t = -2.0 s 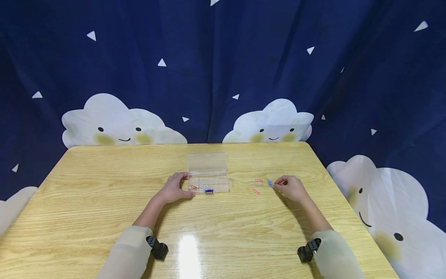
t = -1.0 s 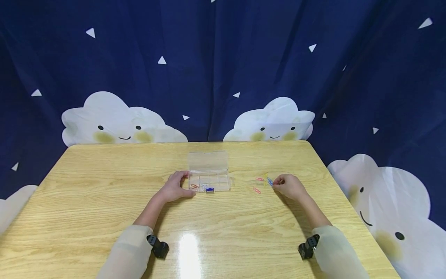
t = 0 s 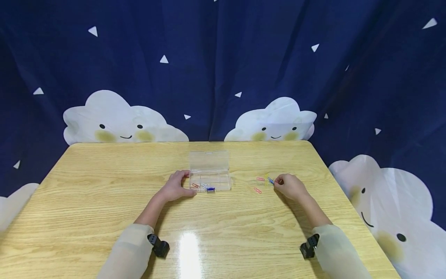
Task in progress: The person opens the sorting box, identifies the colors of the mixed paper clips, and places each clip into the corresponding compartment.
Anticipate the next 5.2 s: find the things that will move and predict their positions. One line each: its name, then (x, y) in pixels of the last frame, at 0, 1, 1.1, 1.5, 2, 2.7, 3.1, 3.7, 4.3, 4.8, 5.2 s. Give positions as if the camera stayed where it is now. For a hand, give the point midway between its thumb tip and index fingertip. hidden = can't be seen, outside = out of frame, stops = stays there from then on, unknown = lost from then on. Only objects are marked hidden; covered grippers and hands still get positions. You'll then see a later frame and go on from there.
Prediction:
blue paper clip: (272, 182) (266, 181) (263, 181) (259, 180) (251, 178) (239, 176) (232, 179) (223, 179) (217, 180) (213, 185) (213, 185)
right hand: (277, 185) (270, 183) (267, 183) (261, 182) (255, 179) (243, 178) (237, 180) (227, 181) (221, 181) stops

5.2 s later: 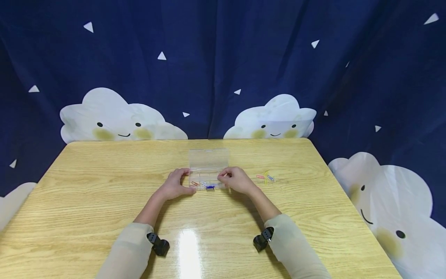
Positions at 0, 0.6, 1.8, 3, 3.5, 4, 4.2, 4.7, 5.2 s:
right hand: (220, 178) (232, 177) (258, 176) (275, 179) stops

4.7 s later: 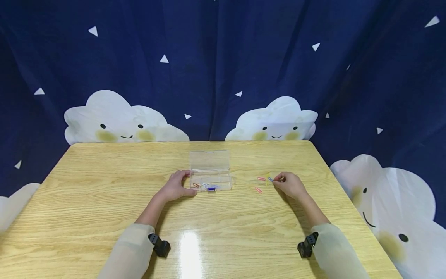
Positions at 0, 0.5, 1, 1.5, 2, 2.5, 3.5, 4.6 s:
blue paper clip: (271, 180) (271, 180) (271, 180) (270, 179) (268, 180) (266, 179) (259, 178) (247, 178)
right hand: (276, 182) (276, 182) (277, 180) (275, 179) (273, 180) (271, 180) (263, 179) (251, 179)

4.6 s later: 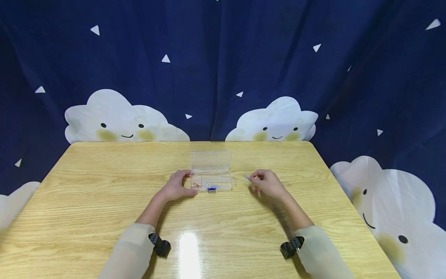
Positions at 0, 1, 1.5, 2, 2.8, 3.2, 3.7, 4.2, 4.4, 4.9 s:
blue paper clip: (247, 178) (232, 179) (226, 179) (220, 180) (218, 186) stops
right hand: (251, 180) (237, 180) (231, 180) (225, 182) (221, 182) (223, 180) (232, 179) (242, 179) (246, 179) (253, 181)

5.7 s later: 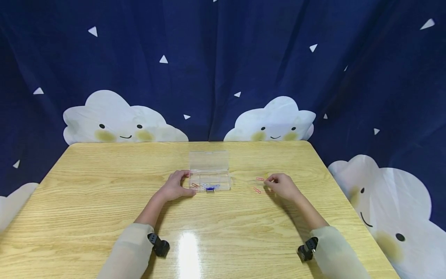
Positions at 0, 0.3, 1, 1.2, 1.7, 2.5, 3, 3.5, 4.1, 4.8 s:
pink paper clip: (260, 179) (260, 179) (260, 179) (259, 179) (258, 179) (257, 178) (254, 178) (247, 178) (240, 180) (230, 179)
right hand: (267, 183) (270, 183) (266, 181) (264, 180) (263, 180) (261, 179) (257, 178) (251, 179) (243, 181) (233, 181)

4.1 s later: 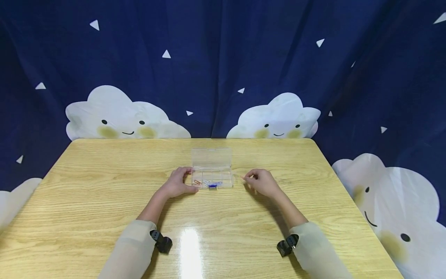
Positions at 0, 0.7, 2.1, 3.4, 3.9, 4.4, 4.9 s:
pink paper clip: (243, 178) (233, 177) (226, 182) stops
right hand: (246, 179) (236, 179) (230, 178) (254, 180) (261, 183) (262, 188) (263, 189)

